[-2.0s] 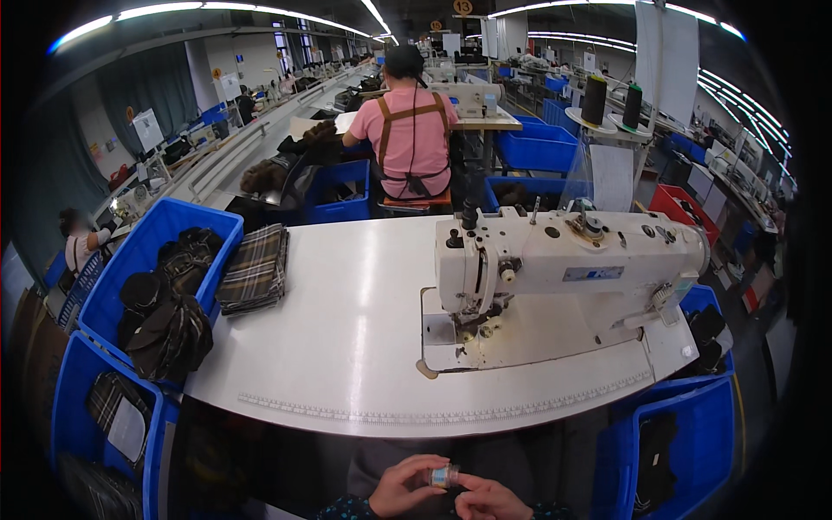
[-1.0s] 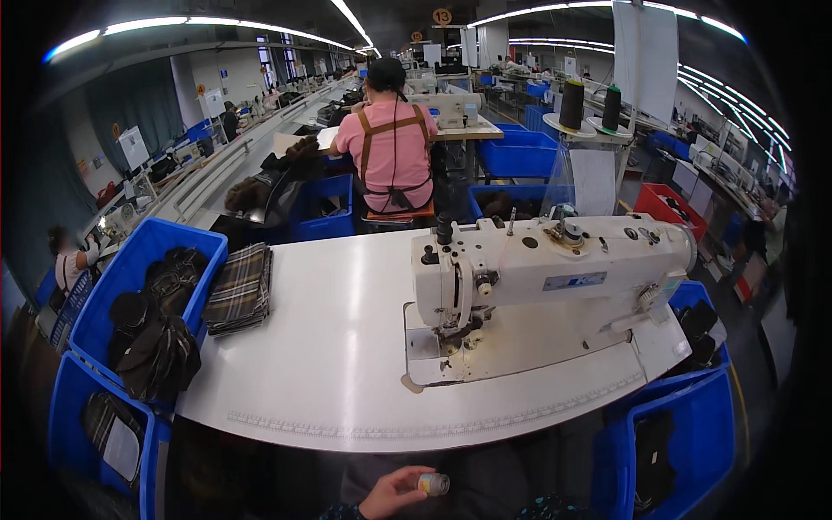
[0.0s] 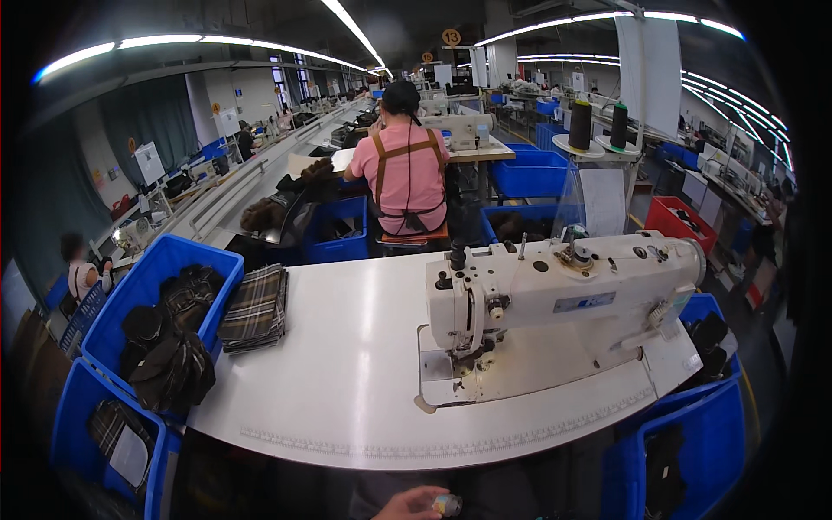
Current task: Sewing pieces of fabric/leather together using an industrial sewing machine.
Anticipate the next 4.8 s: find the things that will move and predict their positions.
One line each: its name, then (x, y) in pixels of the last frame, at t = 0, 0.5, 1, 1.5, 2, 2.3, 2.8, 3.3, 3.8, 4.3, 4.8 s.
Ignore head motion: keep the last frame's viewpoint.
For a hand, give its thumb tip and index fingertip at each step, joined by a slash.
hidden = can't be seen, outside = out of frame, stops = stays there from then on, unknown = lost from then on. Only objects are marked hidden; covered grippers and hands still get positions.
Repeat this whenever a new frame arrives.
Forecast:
right hand: outside outside outside outside outside/(470, 512) outside/(475, 496) outside/(472, 498) (460, 514)/(462, 509) (468, 518)/(459, 516) outside outside

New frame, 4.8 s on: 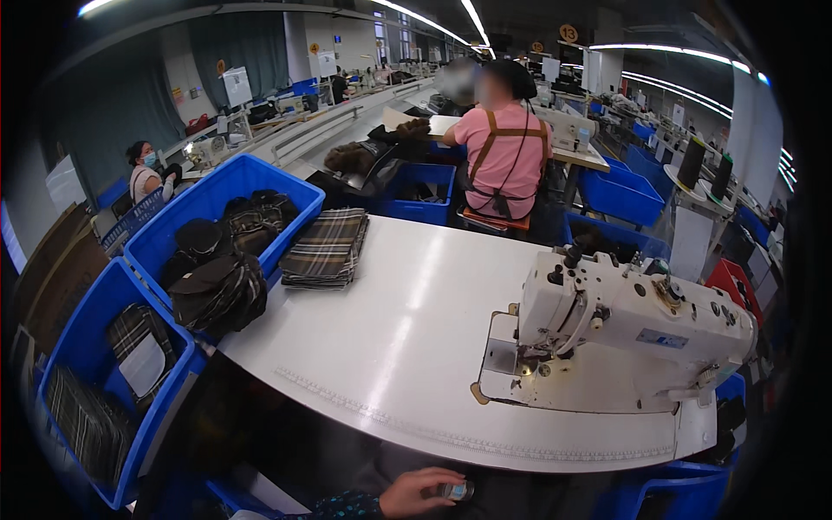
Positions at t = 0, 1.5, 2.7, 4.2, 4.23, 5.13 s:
small labeled jar: (459, 490) (469, 507) (475, 508) (496, 508) (497, 508) (194, 488)
left hand: (452, 500)/(459, 480) outside/(468, 498) (466, 519)/(473, 503) outside/(489, 510) outside/(489, 509) (190, 492)/(198, 490)
right hand: outside (473, 513)/(499, 488) (477, 509)/(487, 490) (506, 500)/(514, 491) (511, 497)/(519, 486) outside

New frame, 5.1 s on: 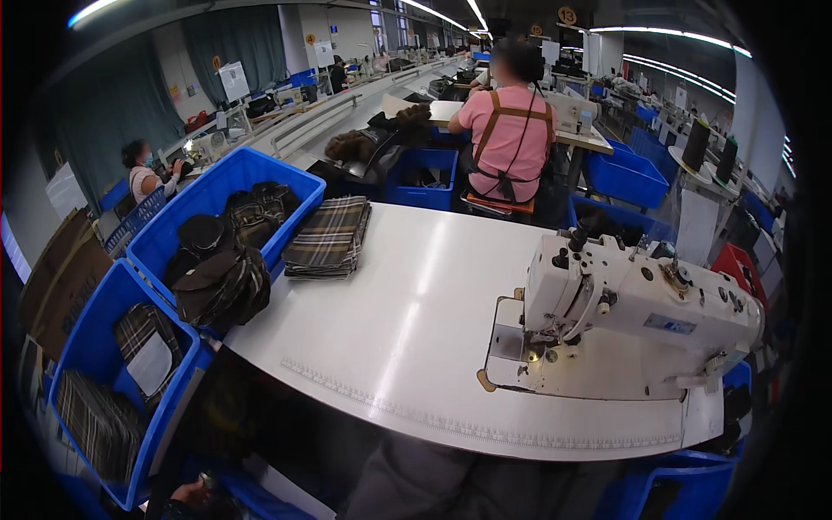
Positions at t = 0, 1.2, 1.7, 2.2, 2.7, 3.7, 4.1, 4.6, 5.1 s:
left hand: (203, 487)/(211, 484) (189, 468)/(183, 467) (291, 430)/(290, 427) (362, 386)/(367, 381) unknown
right hand: outside outside outside outside outside outside outside (565, 423)/(566, 419) (557, 416)/(559, 410)

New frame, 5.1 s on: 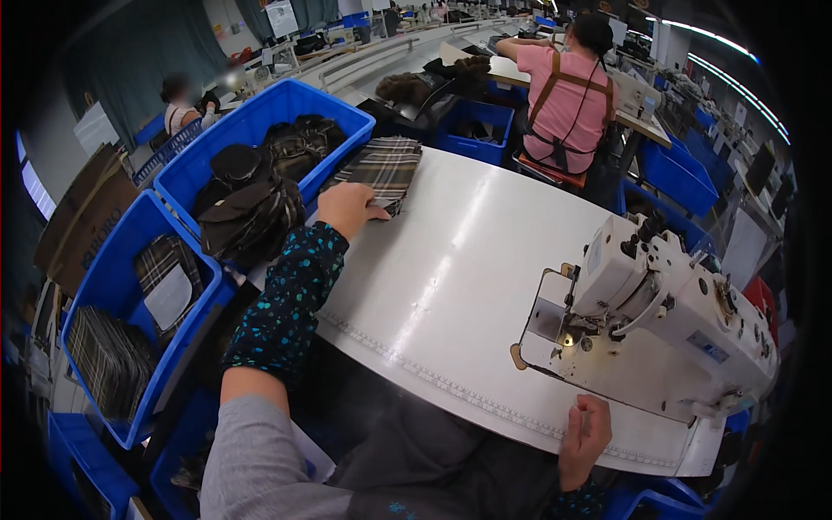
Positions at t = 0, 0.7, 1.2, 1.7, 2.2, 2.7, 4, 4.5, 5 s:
flat plaid fabric panel: (378, 170) (469, 322) (474, 313) (474, 313) (474, 313) (474, 313) (474, 313) hidden hidden
dark zippered pouch piece: (250, 218) (257, 214) (205, 142) (368, 333) (431, 437) (464, 497) (467, 343) (470, 333) (469, 335)
left hand: (385, 215)/(362, 211) (257, 203)/(262, 184) (156, 135)/(158, 129) (274, 251)/(297, 221) (403, 417)/(374, 417) (453, 495)/(455, 490) (536, 320)/(512, 309) (529, 332)/(532, 321) (533, 335)/(532, 323)
right hand: (577, 411)/(581, 405) (499, 409)/(511, 382) (491, 407)/(513, 373) (413, 455)/(430, 400) (467, 495)/(504, 482) (470, 498)/(473, 490) (524, 401)/(523, 390) (519, 409)/(517, 397) (528, 393)/(527, 378)

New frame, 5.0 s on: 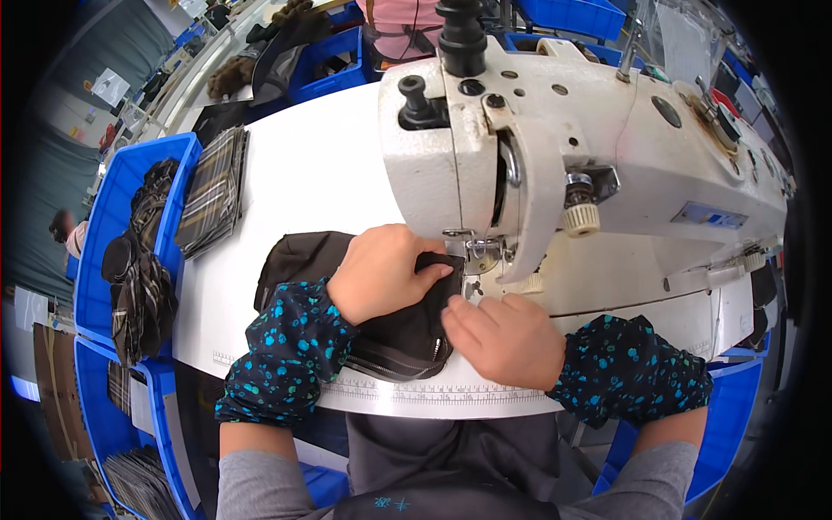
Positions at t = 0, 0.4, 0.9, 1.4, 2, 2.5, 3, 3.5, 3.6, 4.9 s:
flat plaid fabric panel: hidden hidden hidden hidden hidden hidden (350, 313) (324, 313) (324, 313) (326, 306)
dark zippered pouch piece: (367, 307) (364, 327) (365, 319) (365, 318) (372, 296) (377, 281) (368, 269) (365, 264) (366, 264) (357, 254)
left hand: (442, 270)/(435, 255) (433, 285)/(427, 276) (437, 274)/(425, 267) (436, 272)/(422, 266) (451, 250)/(450, 227) (447, 235)/(451, 222) (445, 331)/(456, 288) (428, 330)/(456, 298) (429, 330)/(457, 299) (435, 312)/(459, 284)
right hand: (467, 345)/(455, 329) (467, 353)/(455, 336) (465, 352)/(456, 333) (466, 353)/(457, 332) (480, 323)/(474, 304) (484, 319)/(491, 317) (483, 310)/(483, 302) (476, 356)/(473, 330) (475, 356)/(472, 330) (473, 334)/(468, 321)

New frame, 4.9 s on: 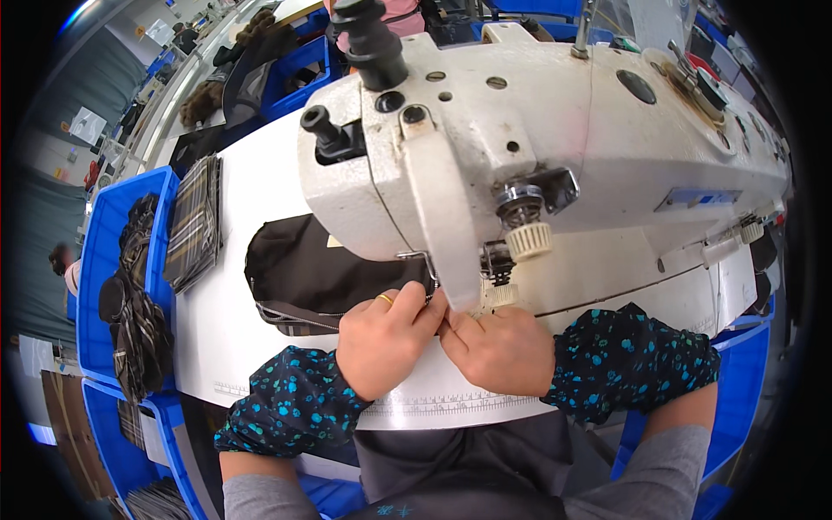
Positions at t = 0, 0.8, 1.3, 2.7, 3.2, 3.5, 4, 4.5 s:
flat plaid fabric panel: (312, 328) hidden hidden hidden (403, 387) (413, 372) (425, 378) (422, 395)
dark zippered pouch piece: (335, 273) (330, 278) (332, 281) (348, 304) (368, 331) (367, 340) (375, 347) (380, 346)
left hand: (421, 322)/(441, 292) (428, 308)/(443, 272) (420, 301)/(429, 282) (416, 307)/(429, 279) (434, 317)/(439, 282) (411, 292)/(413, 281) (410, 301)/(416, 277) (423, 315)/(444, 289)
right hand: (463, 340)/(455, 327) (462, 325)/(447, 292) (460, 326)/(444, 296) (453, 330)/(443, 312) (463, 324)/(460, 316) (468, 319)/(463, 310) (465, 326)/(450, 310) (462, 388)/(452, 352)

